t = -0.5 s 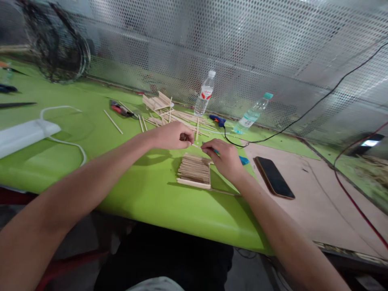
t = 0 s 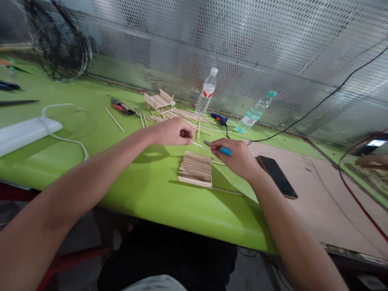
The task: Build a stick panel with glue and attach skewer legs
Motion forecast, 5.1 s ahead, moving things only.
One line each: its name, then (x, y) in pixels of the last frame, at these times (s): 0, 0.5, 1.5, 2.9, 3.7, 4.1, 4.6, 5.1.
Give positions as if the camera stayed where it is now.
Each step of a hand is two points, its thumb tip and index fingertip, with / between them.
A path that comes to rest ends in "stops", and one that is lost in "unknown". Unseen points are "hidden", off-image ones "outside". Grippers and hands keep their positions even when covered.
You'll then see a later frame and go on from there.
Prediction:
short wooden stick: (199, 145) (197, 151) stops
left hand: (191, 143)/(190, 145) (187, 145)/(187, 146) (187, 149)/(188, 150) (187, 150)/(188, 151) (187, 151)/(188, 151) (187, 151)/(188, 151) (188, 151)/(188, 151) (186, 138)/(190, 137)
right hand: (214, 150)/(208, 148) (211, 153)/(204, 157) (211, 154)/(204, 157) (213, 154)/(205, 157) (212, 155)/(204, 157) (212, 155)/(204, 158) (213, 155)/(204, 158) (211, 153)/(203, 154)

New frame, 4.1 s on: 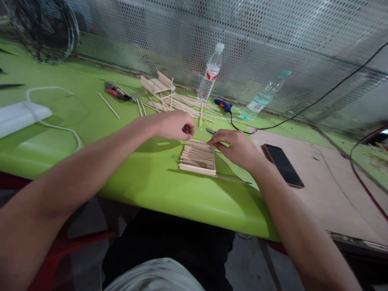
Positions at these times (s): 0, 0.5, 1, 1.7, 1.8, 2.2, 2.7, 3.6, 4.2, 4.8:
short wooden stick: hidden hidden hidden (192, 135) (200, 142) (198, 159) (194, 166) stops
left hand: (189, 139)/(190, 139) (190, 139)/(190, 139) (188, 124)/(192, 124) (181, 135)/(180, 135) (186, 143)/(184, 144) (192, 157)/(187, 160) (191, 162)/(192, 164) (189, 163)/(190, 164) (190, 164)/(189, 164) (190, 166)/(190, 164)
right hand: (216, 143)/(207, 147) (218, 143)/(207, 146) (215, 141)/(207, 142) (215, 137)/(208, 136) (211, 143)/(205, 142) (207, 159)/(200, 160) (206, 168)/(197, 170) (205, 169)/(195, 171) stops

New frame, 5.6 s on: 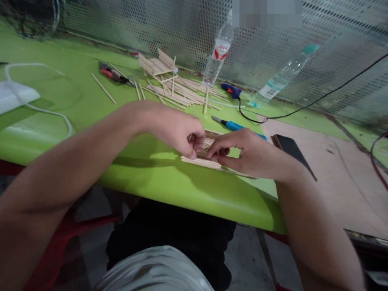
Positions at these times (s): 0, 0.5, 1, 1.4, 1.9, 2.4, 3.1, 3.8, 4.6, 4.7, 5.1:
left hand: (193, 156)/(192, 154) (193, 156)/(193, 153) (193, 158)/(192, 152) (194, 158)/(192, 150) (196, 161)/(196, 156) (195, 164)/(192, 159) (195, 163)/(192, 161) (197, 162)/(195, 160) (195, 161)/(195, 161) stops
right hand: (217, 159)/(206, 161) (217, 159)/(207, 162) (217, 161)/(209, 164) (218, 162)/(209, 165) (217, 163)/(209, 164) (211, 163)/(209, 164) (214, 161)/(209, 163) (223, 161)/(217, 165) stops

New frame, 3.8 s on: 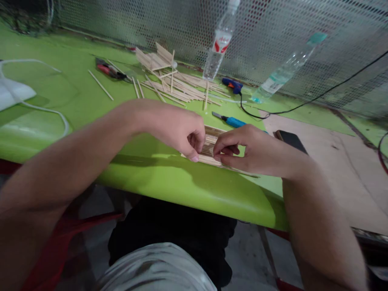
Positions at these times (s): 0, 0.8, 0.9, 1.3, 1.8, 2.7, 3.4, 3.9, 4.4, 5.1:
left hand: (197, 159)/(194, 157) (194, 158)/(194, 158) (194, 158)/(194, 159) (193, 159)/(194, 158) (195, 159)/(195, 159) (188, 142)/(195, 146) (193, 142)/(198, 148) (232, 116)/(231, 117) (236, 116)/(238, 108) (233, 119)/(239, 115)
right hand: (223, 158)/(217, 162) (223, 160)/(217, 163) (223, 160)/(218, 163) (223, 160)/(218, 164) (224, 160)/(217, 165) (217, 151)/(204, 153) (219, 145)/(210, 146) (234, 112)/(231, 107) (237, 105)/(237, 106) (237, 109)/(230, 111)

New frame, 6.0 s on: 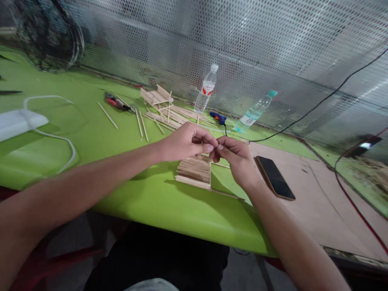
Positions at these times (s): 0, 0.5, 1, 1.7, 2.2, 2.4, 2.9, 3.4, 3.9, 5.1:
left hand: (214, 151)/(220, 149) (212, 150)/(217, 150) (212, 152)/(216, 150) (214, 142)/(217, 141) (195, 153)/(196, 154) (194, 153)/(194, 156) (194, 154)/(194, 156) (192, 155)/(190, 154) (186, 153)/(186, 152) (200, 152)/(199, 152)
right hand: (215, 144)/(214, 151) (213, 147)/(215, 154) (213, 148)/(215, 154) (219, 142)/(216, 146) (210, 155)/(203, 156) (209, 157)/(203, 157) (210, 158)/(203, 157) (209, 160)/(205, 160) (208, 159)/(204, 159) (211, 151)/(206, 149)

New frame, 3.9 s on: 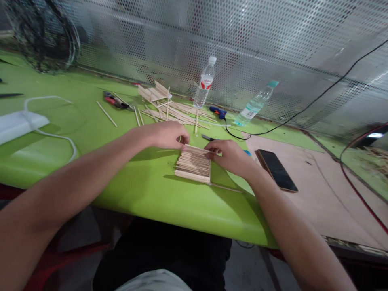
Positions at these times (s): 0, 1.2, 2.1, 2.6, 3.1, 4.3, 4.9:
wooden stick panel with skewer legs: (194, 164) (195, 160) (186, 147) (184, 148) (183, 147) (188, 131) (186, 129)
left hand: (185, 149)/(185, 148) (199, 147)/(198, 147) (192, 133)/(188, 136) (189, 135)/(185, 138) (193, 137)/(186, 140) (194, 104)/(195, 110) (185, 95)/(193, 114)
right hand: (208, 154)/(204, 153) (210, 145)/(205, 144) (208, 149)/(205, 137) (203, 170)/(203, 132) (203, 165)/(203, 129) (207, 151)/(215, 111) (206, 152)/(214, 113)

